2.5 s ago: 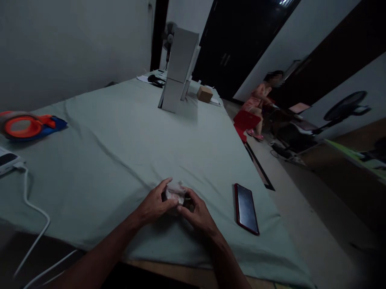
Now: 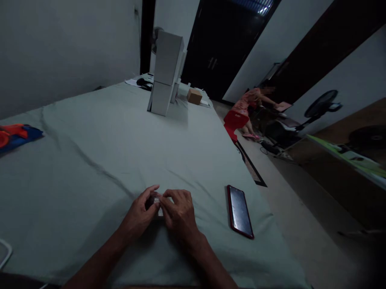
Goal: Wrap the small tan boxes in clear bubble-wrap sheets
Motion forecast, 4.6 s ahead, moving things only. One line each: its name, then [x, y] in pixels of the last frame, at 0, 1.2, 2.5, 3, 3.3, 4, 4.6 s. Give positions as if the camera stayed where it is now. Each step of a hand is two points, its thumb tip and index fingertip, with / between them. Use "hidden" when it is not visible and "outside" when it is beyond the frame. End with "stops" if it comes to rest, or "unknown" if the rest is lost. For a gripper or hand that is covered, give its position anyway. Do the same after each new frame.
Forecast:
right hand: [164, 202]/[158, 199] [158, 215]/[159, 206] [159, 216]/[159, 207] [159, 215]/[158, 207] [159, 214]/[159, 207] [172, 209]/[167, 200] [165, 211]/[160, 205]

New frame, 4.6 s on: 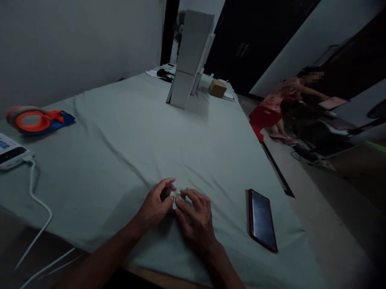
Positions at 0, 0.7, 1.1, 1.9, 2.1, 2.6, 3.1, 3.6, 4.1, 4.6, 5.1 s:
small tan box with barcode label: [176, 201] [177, 202] [178, 204] [177, 203] [177, 203] [178, 202] [181, 199] [177, 212] [173, 213] [175, 210] [177, 211]
clear bubble-wrap sheet: [176, 199] [177, 199] [178, 201] [177, 199] [177, 198] [178, 197] [180, 193] [180, 197] [177, 206] [183, 197] [179, 197]
left hand: [172, 197]/[175, 180] [172, 197]/[175, 180] [172, 197]/[173, 180] [167, 191]/[169, 181] [166, 191]/[169, 181] [173, 200]/[175, 183] [175, 203]/[177, 178] [175, 199]/[176, 191] [169, 183]/[179, 179] [168, 185]/[170, 175] [176, 192]/[168, 180]
right hand: [180, 207]/[176, 200] [184, 208]/[179, 198] [189, 205]/[185, 198] [189, 202]/[186, 196] [190, 202]/[188, 191] [188, 190]/[185, 181] [187, 177]/[183, 178] [194, 165]/[191, 165] [174, 190]/[180, 179] [203, 177]/[200, 183] [191, 186]/[189, 192]

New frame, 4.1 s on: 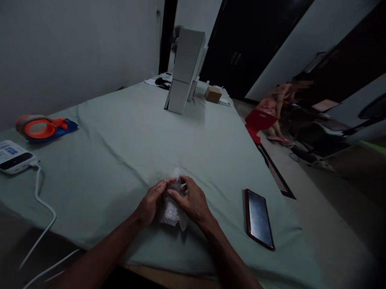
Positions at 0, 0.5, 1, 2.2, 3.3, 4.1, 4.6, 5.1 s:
small tan box with barcode label: [171, 212] [172, 209] [174, 210] [178, 203] stops
clear bubble-wrap sheet: [174, 205] [180, 196] [177, 196] [179, 192] [178, 192] [178, 192] [177, 193] [179, 203]
left hand: [166, 182]/[176, 179] [165, 184]/[167, 175] [173, 191]/[166, 181] [150, 171]/[148, 171] [146, 194]/[152, 187] [140, 209]/[149, 199] [145, 202]/[156, 196] [176, 221]/[177, 222]
right hand: [172, 190]/[177, 179] [199, 177]/[196, 183] [187, 185]/[185, 191] [206, 177]/[204, 174] [192, 190]/[186, 185] [189, 199]/[186, 192] [187, 232]/[178, 221] [185, 271]/[176, 258]

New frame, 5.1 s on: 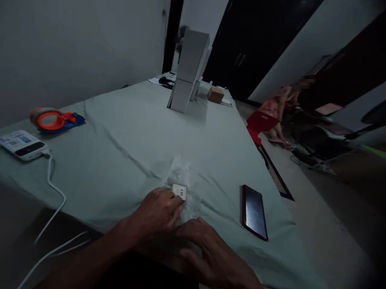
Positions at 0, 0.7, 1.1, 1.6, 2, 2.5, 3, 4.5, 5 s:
small tan box with barcode label: [179, 193] [179, 193] [178, 193] [207, 187] [220, 196] [219, 195] [219, 195] [177, 194] [178, 194]
left hand: [177, 208]/[178, 209] [169, 227]/[177, 226] [179, 231]/[187, 221] [177, 235]/[183, 227] [176, 235]/[183, 226] [173, 210]/[180, 199] [182, 226]/[187, 205] [166, 214]/[171, 192] [165, 216]/[171, 193]
right hand: [185, 250]/[176, 239] [197, 214]/[194, 205] [187, 201]/[181, 186] [206, 193]/[210, 182] [217, 196]/[220, 184] [190, 206]/[186, 195] [196, 205]/[191, 196] [179, 202]/[179, 185] [180, 203]/[181, 185]

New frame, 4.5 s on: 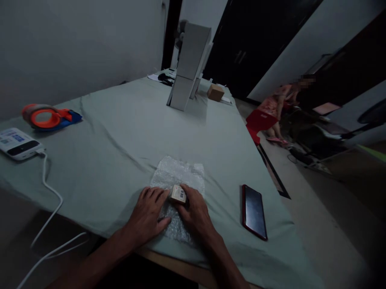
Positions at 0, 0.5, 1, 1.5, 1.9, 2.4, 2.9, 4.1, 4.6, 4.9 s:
small tan box with barcode label: [178, 195] [179, 195] [179, 195] [179, 195] [181, 195] [181, 195] [181, 198] [182, 206] [174, 204] hidden
clear bubble-wrap sheet: [177, 195] [177, 195] [177, 195] [180, 188] [181, 180] [179, 179] [178, 182] [182, 188] [179, 187] [178, 186]
left hand: [166, 215]/[172, 192] [165, 217]/[171, 194] [142, 232]/[164, 210] [161, 216]/[170, 209] [171, 201]/[173, 202] [176, 196]/[176, 198] [177, 197]/[175, 200] [179, 197]/[177, 197] [168, 193]/[172, 187] [165, 190]/[163, 182]
right hand: [179, 202]/[180, 186] [181, 204]/[182, 185] [186, 247]/[181, 218] [191, 222]/[187, 220] [192, 205]/[188, 205] [189, 198]/[187, 200] [189, 201]/[188, 202] [196, 200]/[192, 195] [184, 211]/[176, 203] [183, 212]/[173, 203]

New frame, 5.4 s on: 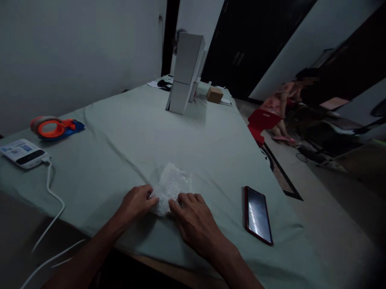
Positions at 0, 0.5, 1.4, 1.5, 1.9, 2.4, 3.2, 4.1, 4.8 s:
clear bubble-wrap sheet: [172, 188] [178, 187] [188, 199] [187, 199] [185, 196] [182, 189] [180, 194] [181, 193] [185, 196]
left hand: [156, 197]/[152, 199] [175, 198]/[175, 199] [175, 211]/[185, 209] [176, 211]/[186, 209] [176, 211]/[188, 198] [173, 211]/[182, 187] [172, 204]/[177, 192] [175, 206]/[185, 202] [175, 206]/[185, 205]
right hand: [180, 215]/[171, 208] [182, 215]/[175, 210] [195, 206]/[205, 189] [194, 205]/[203, 188] [188, 198]/[195, 186] [181, 213]/[185, 189] [180, 225]/[190, 198] [189, 221]/[191, 211] [196, 209]/[207, 198]

